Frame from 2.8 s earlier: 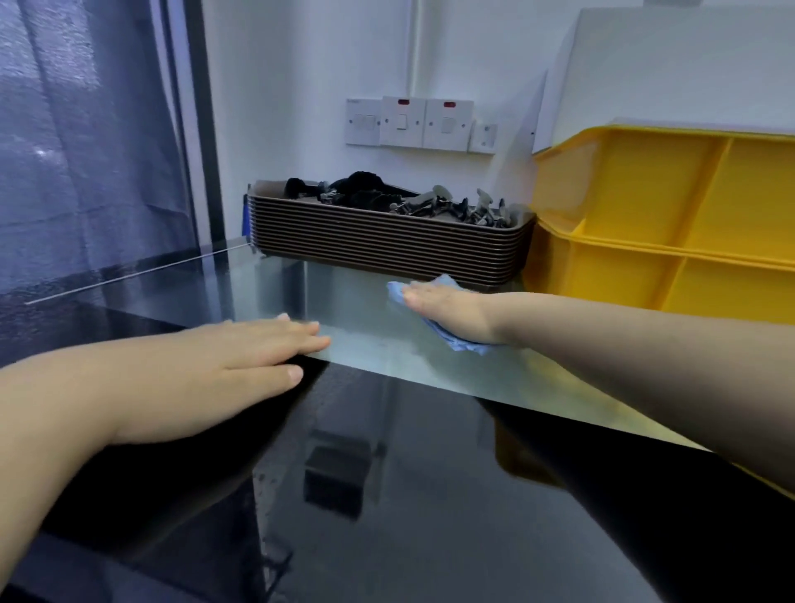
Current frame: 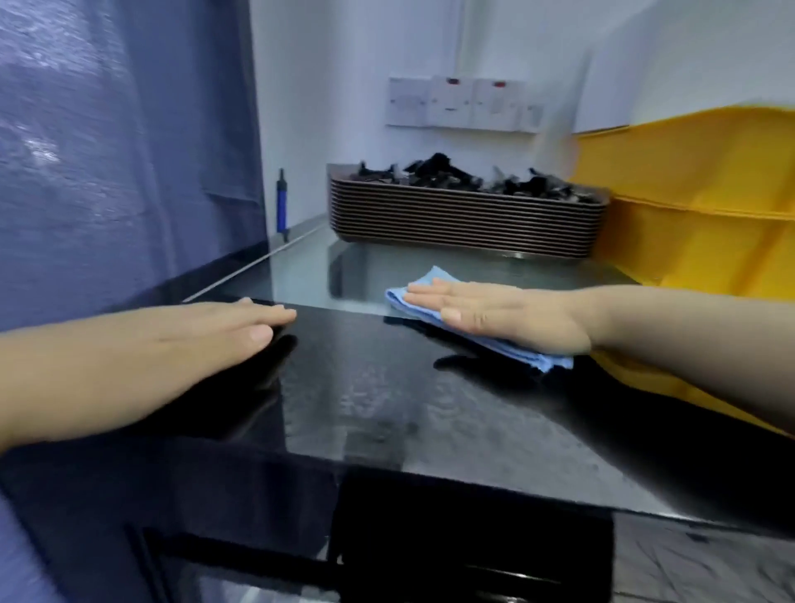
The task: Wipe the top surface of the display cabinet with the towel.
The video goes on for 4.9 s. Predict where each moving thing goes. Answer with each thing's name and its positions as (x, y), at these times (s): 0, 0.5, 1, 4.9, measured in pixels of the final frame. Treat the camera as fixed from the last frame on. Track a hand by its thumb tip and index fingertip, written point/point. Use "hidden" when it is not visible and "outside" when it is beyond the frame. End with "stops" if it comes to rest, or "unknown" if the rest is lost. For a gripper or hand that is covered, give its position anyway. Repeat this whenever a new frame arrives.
light blue towel: hidden hidden (385, 332) outside

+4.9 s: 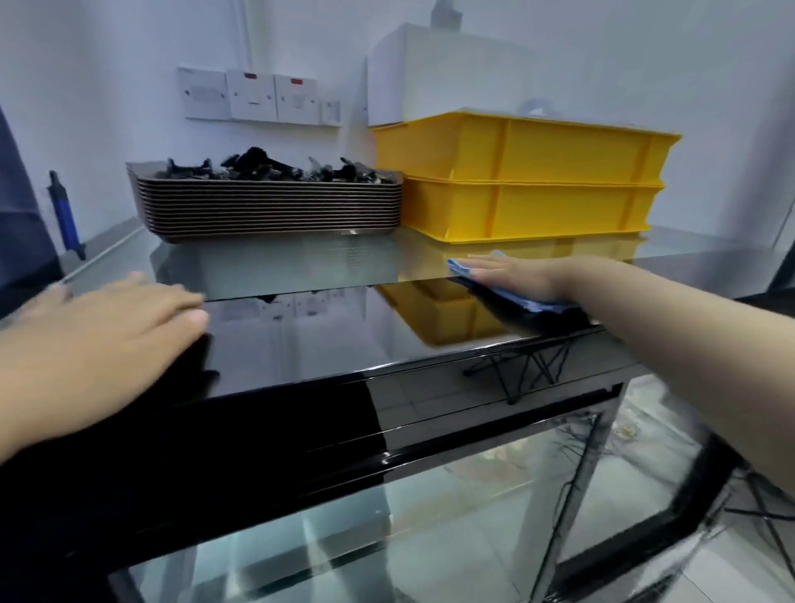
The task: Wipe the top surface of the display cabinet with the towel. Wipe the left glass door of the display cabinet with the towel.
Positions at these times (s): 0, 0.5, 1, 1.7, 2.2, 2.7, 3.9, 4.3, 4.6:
light blue towel: (512, 285) (546, 280) (514, 296) (164, 436) (249, 506) (351, 434) (592, 370) (568, 387) (421, 425)
right hand: (475, 292)/(448, 277) (520, 273)/(498, 260) (474, 290)/(448, 272) (106, 448)/outside (211, 552)/(166, 505) (299, 446)/(306, 385) (569, 389)/(587, 342) (537, 399)/(552, 351) (374, 458)/(368, 408)

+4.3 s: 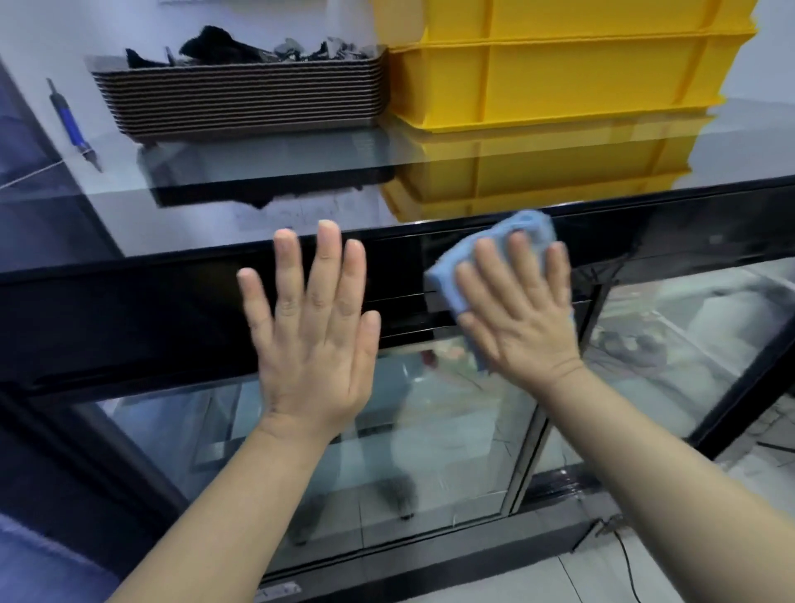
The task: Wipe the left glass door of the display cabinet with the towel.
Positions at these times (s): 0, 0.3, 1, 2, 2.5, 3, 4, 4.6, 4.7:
light blue towel: (497, 283) (318, 312) (147, 417) (242, 463) (179, 450) (194, 436) (203, 448) (193, 486) (235, 519)
left hand: (342, 309)/(316, 242) (9, 365)/outside outside (57, 473)/outside (65, 459)/(2, 428) (64, 460)/outside (112, 490)/(54, 469) (137, 509)/(83, 494) (143, 514)/(91, 498)
right hand: (467, 297)/(475, 240) (281, 342)/(254, 290) (137, 460)/(74, 437) (206, 464)/(185, 431) (147, 452)/(123, 415) (131, 441)/(125, 391) (156, 448)/(142, 406) (176, 494)/(166, 468) (220, 513)/(203, 491)

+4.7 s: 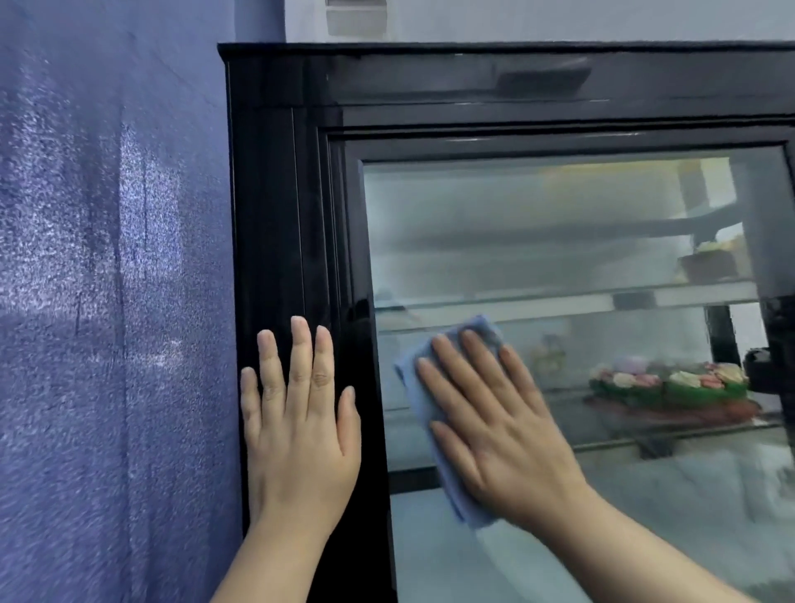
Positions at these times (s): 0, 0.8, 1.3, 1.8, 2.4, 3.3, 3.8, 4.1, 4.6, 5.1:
light blue towel: (462, 416) (515, 455) (501, 442) (454, 558) outside (571, 440) (542, 441) (516, 351) (556, 263) (572, 190)
left hand: (345, 389)/(312, 328) (343, 392)/(310, 331) (349, 478)/(319, 414) (360, 581)/(335, 517) (361, 591)/(333, 526) (429, 436)/(405, 375) (431, 352)/(415, 289) (429, 289)/(408, 241) (428, 224)/(406, 159) (431, 215)/(397, 165)
right hand: (439, 409)/(431, 347) (477, 438)/(479, 377) (442, 432)/(454, 371) (412, 561)/(414, 491) outside/(537, 561) (519, 435)/(531, 375) (516, 438)/(509, 377) (497, 347)/(495, 291) (529, 247)/(530, 191) (535, 189)/(542, 138)

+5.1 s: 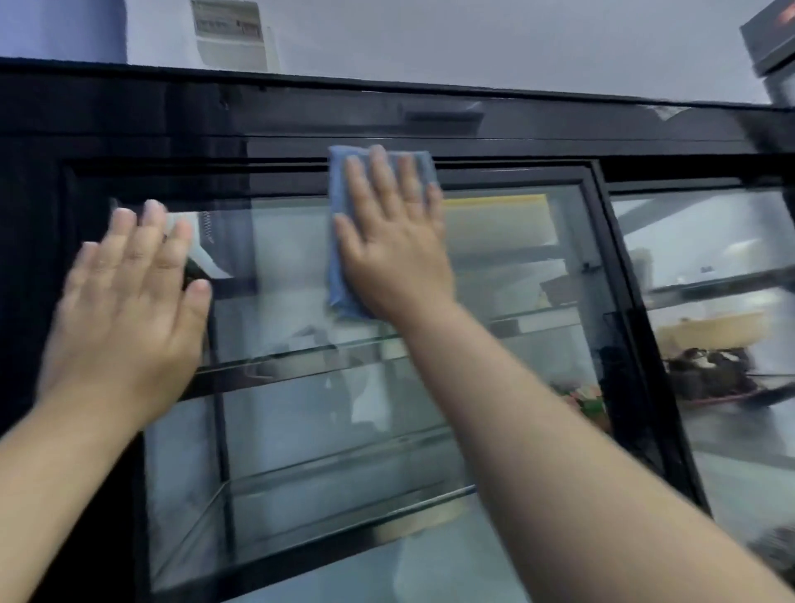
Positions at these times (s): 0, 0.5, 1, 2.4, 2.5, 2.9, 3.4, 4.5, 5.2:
light blue towel: (380, 231) (444, 307) (533, 328) (486, 585) (556, 511) (572, 572) (545, 595) (572, 418) (547, 314)
left hand: (201, 267)/(166, 208) (327, 299)/(298, 238) (333, 303)/(306, 235) (370, 585)/(339, 506) (373, 586)/(341, 505) (361, 591)/(330, 514) outside/(380, 588) (496, 430)/(476, 376) (440, 327)/(421, 271)
right hand: (335, 231)/(344, 177) (425, 302)/(415, 246) (490, 301)/(498, 249) (479, 567)/(465, 495) (519, 494)/(523, 428) (534, 547)/(541, 478) outside/(502, 526) (545, 398)/(554, 343) (513, 309)/(520, 255)

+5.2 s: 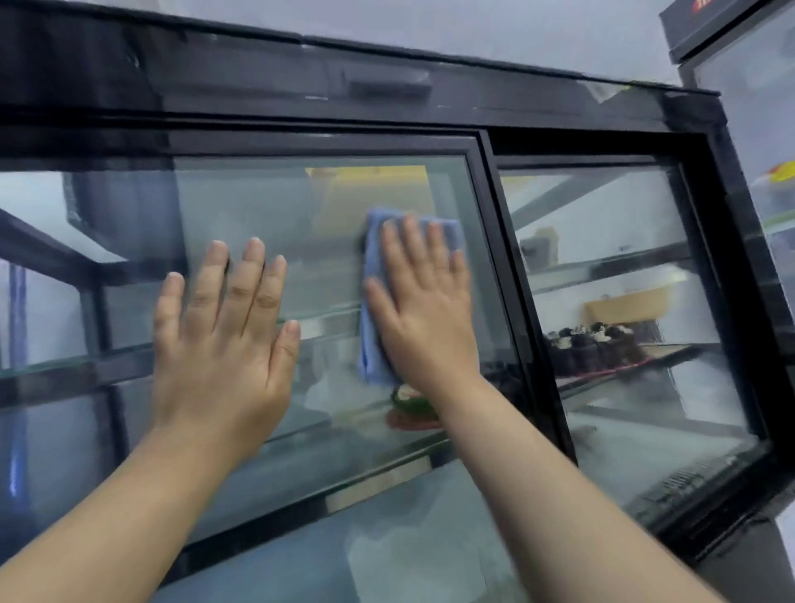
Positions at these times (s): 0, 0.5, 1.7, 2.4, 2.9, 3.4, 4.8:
light blue towel: (412, 296) (403, 249) outside (197, 415) (430, 397) (480, 383) outside
left hand: (282, 313)/(266, 251) (211, 223)/(188, 156) outside outside (145, 449)/(105, 373) (320, 483)/(299, 404) outside
right hand: (374, 291)/(385, 232) (364, 239)/(364, 182) outside (139, 440)/(157, 357) (391, 390)/(401, 326) (437, 389)/(457, 333) outside

